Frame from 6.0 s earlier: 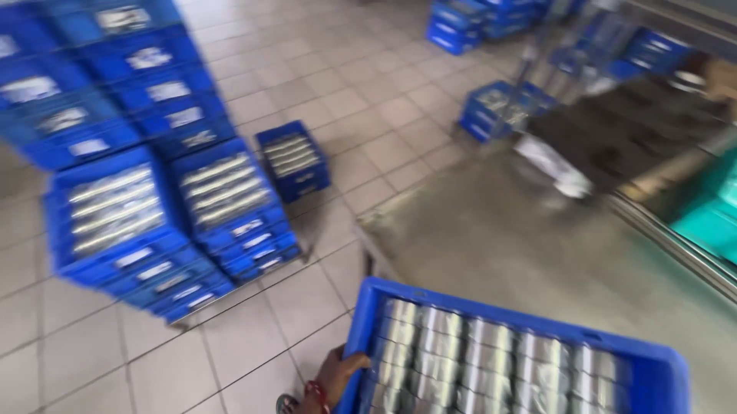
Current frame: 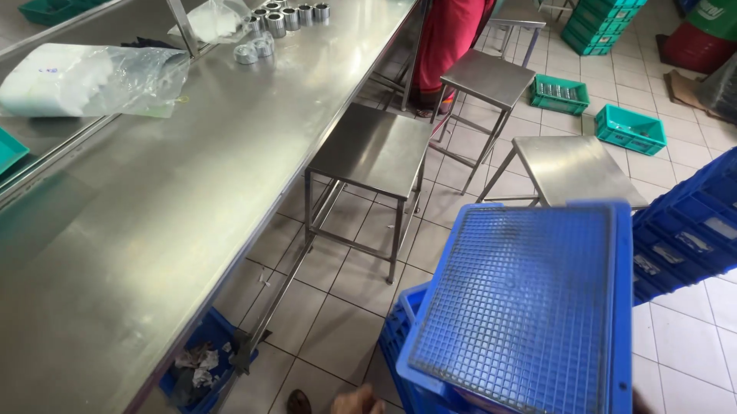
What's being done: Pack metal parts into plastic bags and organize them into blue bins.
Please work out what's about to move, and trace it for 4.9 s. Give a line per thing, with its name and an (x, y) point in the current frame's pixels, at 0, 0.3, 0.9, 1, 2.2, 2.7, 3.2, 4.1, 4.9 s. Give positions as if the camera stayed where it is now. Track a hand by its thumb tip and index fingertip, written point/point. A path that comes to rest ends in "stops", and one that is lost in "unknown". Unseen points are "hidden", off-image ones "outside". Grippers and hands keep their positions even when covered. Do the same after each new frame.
empty blue NSK Automotive bin: (524, 305) (479, 261) (382, 166) (368, 152) hidden hidden hidden (212, 83) (209, 89)
black cloth: hidden (134, 41) (134, 41) (134, 41) (134, 41) (123, 59) (178, 44) (186, 85) (207, 80)

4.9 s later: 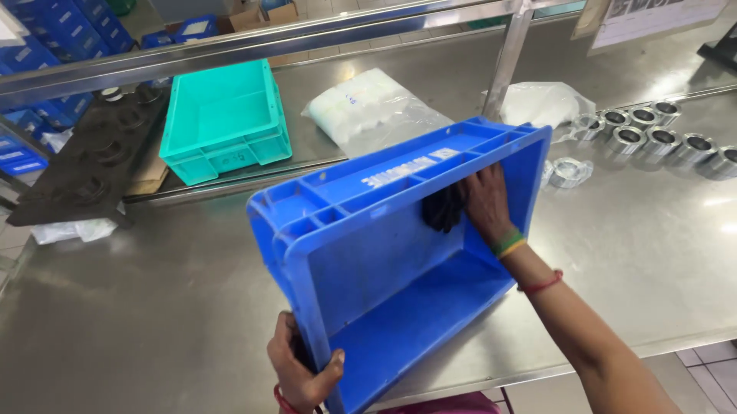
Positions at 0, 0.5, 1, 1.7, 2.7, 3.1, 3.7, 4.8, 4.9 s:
empty blue NSK Automotive bin: (403, 259) (388, 259) (385, 251) (392, 247) (425, 240) (418, 222) (391, 211) (387, 283) (386, 281)
black cloth: (443, 207) (438, 256) (356, 325) (337, 335) (371, 371) (341, 242) (335, 295) (407, 137) (411, 127)
left hand: (336, 354)/(313, 334) (355, 379)/(317, 340) (365, 358)/(334, 337) (338, 364)/(311, 341) (335, 332)/(321, 310) (344, 304)/(317, 271) (318, 279)/(297, 266) (271, 325)/(285, 323) (271, 326)/(284, 323)
right hand: (458, 181)/(461, 166) (437, 265)/(448, 230) (367, 330)/(362, 295) (334, 356)/(320, 345) (379, 376)/(363, 335) (335, 247)/(328, 227) (345, 319)/(324, 319) unknown

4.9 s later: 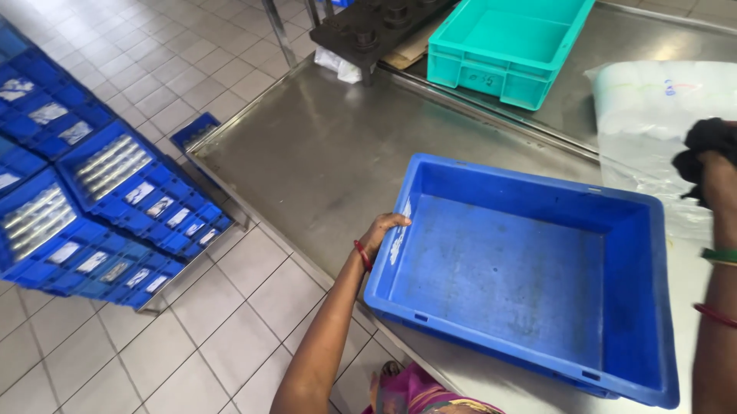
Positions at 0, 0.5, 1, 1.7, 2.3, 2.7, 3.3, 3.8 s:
black cloth: (705, 159) (564, 163) (556, 159) stops
right hand: (692, 160)/(699, 139) (508, 162)/(521, 141) (407, 247)/(408, 236) (410, 249)/(411, 241) (412, 241)/(413, 231) (413, 240)/(414, 235) (421, 249)/(423, 245) (414, 247)/(415, 240)

